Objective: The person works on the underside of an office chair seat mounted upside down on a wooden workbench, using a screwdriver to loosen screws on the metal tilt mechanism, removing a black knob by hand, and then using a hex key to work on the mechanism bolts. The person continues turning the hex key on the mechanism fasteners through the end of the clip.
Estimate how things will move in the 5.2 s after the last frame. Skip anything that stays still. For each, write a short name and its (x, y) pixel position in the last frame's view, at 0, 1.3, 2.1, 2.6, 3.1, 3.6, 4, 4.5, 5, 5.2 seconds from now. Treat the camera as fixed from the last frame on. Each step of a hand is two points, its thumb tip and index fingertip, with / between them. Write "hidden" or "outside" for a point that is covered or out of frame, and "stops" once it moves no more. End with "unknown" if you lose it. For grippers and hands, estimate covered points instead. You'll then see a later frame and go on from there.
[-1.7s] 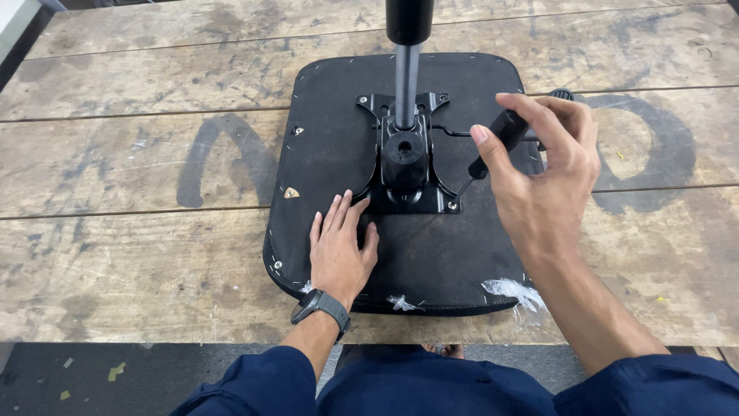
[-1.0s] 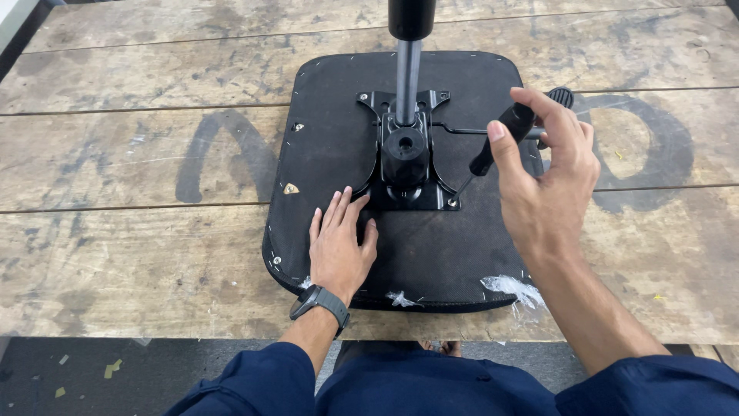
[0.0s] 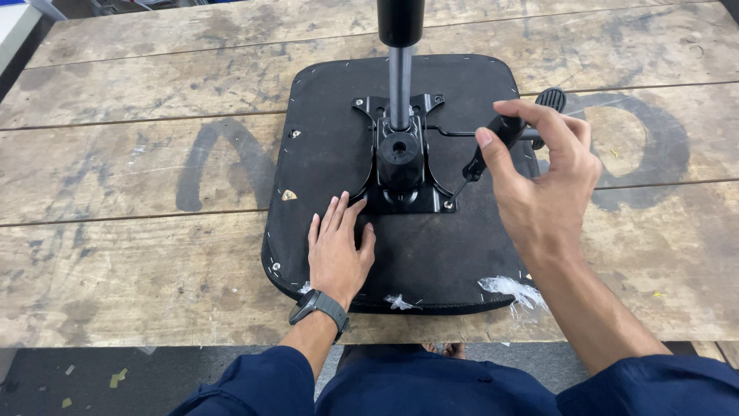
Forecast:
right hand: (480, 137)/(496, 114) (475, 139)/(498, 107) (502, 139)/(507, 96) (481, 141)/(501, 108) (482, 143)/(502, 114) (474, 139)/(510, 119) (496, 134)/(515, 98) (502, 132)/(522, 99) (502, 141)/(512, 101) (482, 132)/(502, 105)

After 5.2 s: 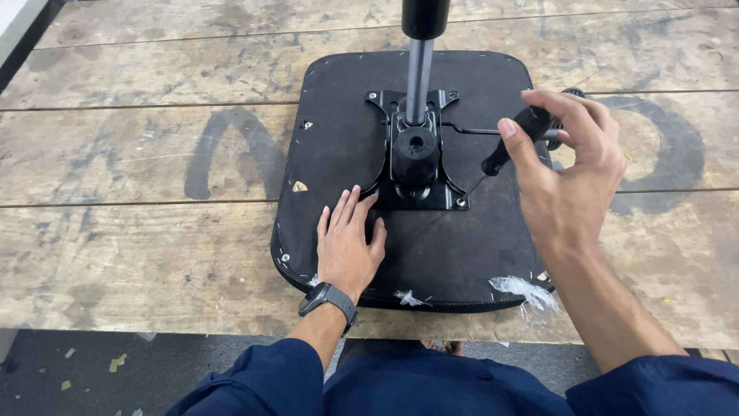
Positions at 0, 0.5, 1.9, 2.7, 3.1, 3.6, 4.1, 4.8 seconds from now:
right hand: (504, 127)/(525, 99) (517, 128)/(527, 94) (499, 135)/(517, 112) (505, 140)/(511, 109) (497, 134)/(513, 117) (498, 135)/(504, 120) (495, 137)/(508, 112) (494, 133)/(520, 104)

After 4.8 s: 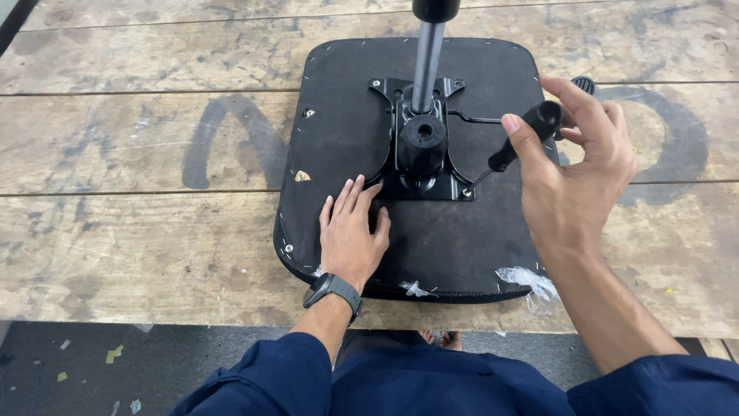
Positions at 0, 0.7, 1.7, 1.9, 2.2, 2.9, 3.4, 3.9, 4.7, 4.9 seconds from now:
black-handled screwdriver: (512, 148) (521, 144) (529, 138) (530, 138) (532, 138) (534, 139) (529, 137) (519, 126) (533, 134) (532, 136)
silver screw: (466, 193) (470, 192) (475, 188) (477, 188) (479, 188) (484, 188) (481, 186) (485, 182) (481, 189) (478, 190)
right hand: (508, 120)/(536, 90) (523, 116)/(543, 95) (534, 111)/(553, 78) (545, 119)/(570, 69) (537, 108)/(573, 79) (533, 107)/(552, 92) (524, 110)/(569, 89) (528, 112)/(541, 66) (547, 110)/(562, 75) (534, 105)/(559, 77)

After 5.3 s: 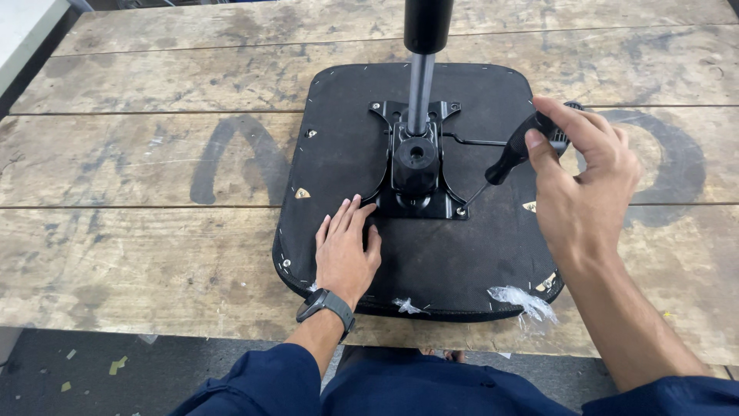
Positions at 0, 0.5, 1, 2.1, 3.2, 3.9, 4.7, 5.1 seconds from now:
black-handled screwdriver: (509, 159) (506, 158) (504, 160) (501, 162) (511, 160) (498, 160) (492, 162) (488, 162)
left hand: (372, 230)/(371, 206) (372, 231)/(370, 205) (373, 231)/(371, 206) (372, 231)/(370, 207) (372, 231)/(370, 207) (372, 231)/(371, 207) (371, 228)/(371, 206) (409, 154)/(411, 145)
right hand: (528, 141)/(537, 107) (520, 142)/(527, 117) (521, 135)/(529, 108) (497, 136)/(520, 113) (520, 133)/(540, 106) (501, 140)/(511, 103) (498, 139)/(518, 116) (505, 143)/(515, 95)

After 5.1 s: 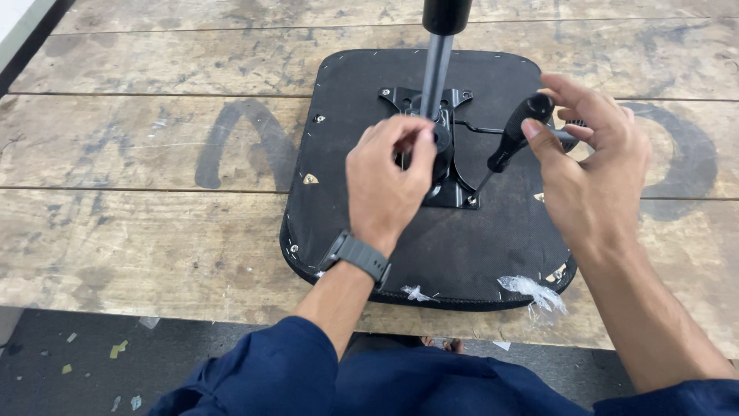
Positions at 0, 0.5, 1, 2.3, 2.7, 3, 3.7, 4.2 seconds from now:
black-handled screwdriver: (509, 146) (508, 137) (511, 139) (513, 139) (509, 140) (504, 143) (502, 137) (490, 132)
left hand: (426, 137)/(428, 127) (551, 114)/(559, 79) (559, 124)/(565, 99) (565, 133)/(564, 105) (543, 125)/(549, 92) (548, 145)/(516, 118) (545, 133)/(539, 97) (541, 132)/(515, 108)
right hand: (527, 125)/(541, 75) (509, 149)/(563, 76) (516, 159)/(571, 76) (521, 165)/(567, 73) (504, 159)/(557, 74) (494, 164)/(536, 93) (498, 164)/(537, 81) (480, 163)/(533, 68)

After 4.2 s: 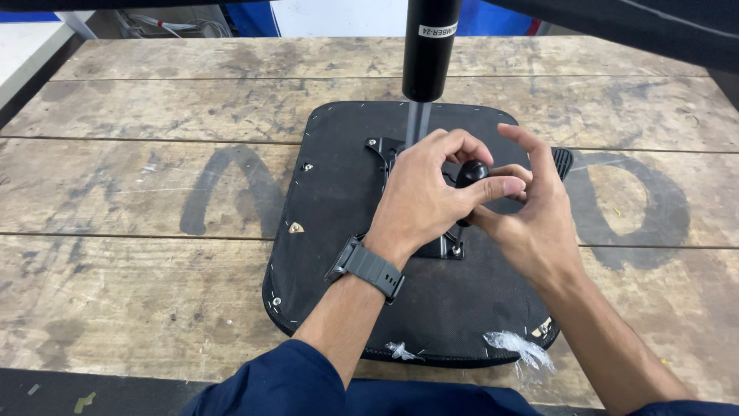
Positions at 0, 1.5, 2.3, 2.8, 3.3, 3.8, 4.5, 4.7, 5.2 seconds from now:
black-handled screwdriver: (468, 187) (486, 190) (493, 198) (484, 196) (481, 198) (484, 193) (481, 190) (478, 187) (487, 185)
left hand: (513, 191)/(490, 166) (534, 205)/(505, 173) (524, 202)/(512, 165) (510, 194)/(512, 167) (510, 192)/(511, 158) (508, 184)/(515, 149) (517, 198)/(498, 162) (511, 179)/(508, 145) (505, 172)/(512, 144)
right hand: (460, 216)/(506, 130) (476, 218)/(524, 134) (483, 214)/(529, 130) (479, 211)/(524, 135) (472, 213)/(516, 130) (481, 203)/(523, 123) (476, 206)/(513, 124) (476, 200)/(521, 110) (482, 190)/(526, 104)

